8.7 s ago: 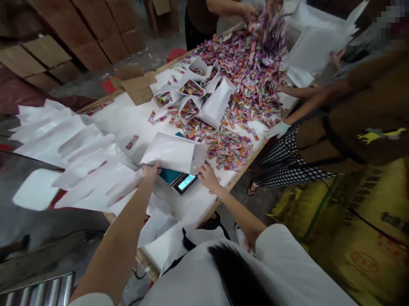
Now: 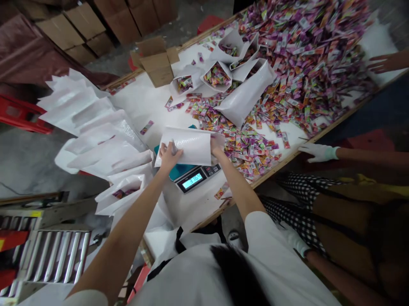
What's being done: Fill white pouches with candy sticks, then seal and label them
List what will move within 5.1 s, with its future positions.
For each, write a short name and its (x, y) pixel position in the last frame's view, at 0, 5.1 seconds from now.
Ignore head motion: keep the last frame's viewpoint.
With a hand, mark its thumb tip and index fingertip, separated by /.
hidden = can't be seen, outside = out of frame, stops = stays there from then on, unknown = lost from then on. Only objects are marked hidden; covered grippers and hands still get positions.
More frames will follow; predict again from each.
left hand: (182, 151)/(171, 142) (190, 218)/(185, 215)

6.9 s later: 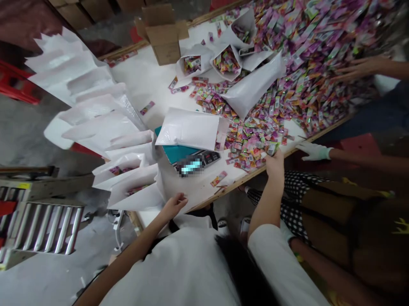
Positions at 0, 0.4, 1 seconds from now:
right hand: (261, 146)/(264, 144) (252, 153)/(256, 151) (205, 131)/(209, 130)

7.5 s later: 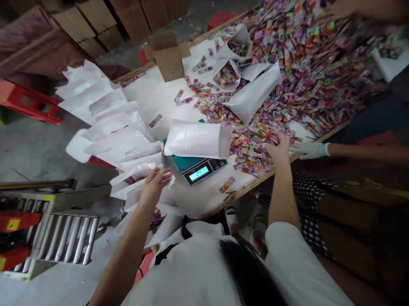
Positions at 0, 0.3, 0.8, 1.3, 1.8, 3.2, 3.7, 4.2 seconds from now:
handful of wrapped candy sticks: (273, 140) (286, 146) hidden hidden hidden hidden hidden hidden
left hand: (167, 168)/(161, 170) (168, 168)/(162, 169) (171, 167)/(166, 167) (175, 167)/(171, 166) (174, 169)/(170, 169) (186, 154)/(179, 144) (188, 154)/(179, 144) (180, 153)/(172, 144)
right hand: (259, 142)/(266, 133) (276, 145)/(283, 139) (211, 146)/(213, 140) (209, 134)/(212, 136) (234, 147)/(235, 144) unknown

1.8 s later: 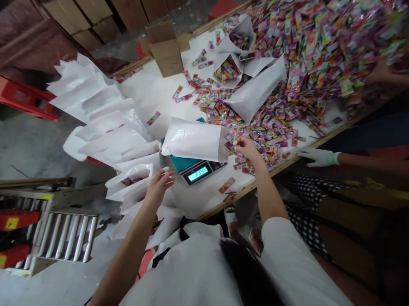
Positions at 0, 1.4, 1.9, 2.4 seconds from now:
left hand: (171, 172)/(167, 171) (184, 155)/(178, 144) (186, 155)/(177, 144) (179, 154)/(169, 144)

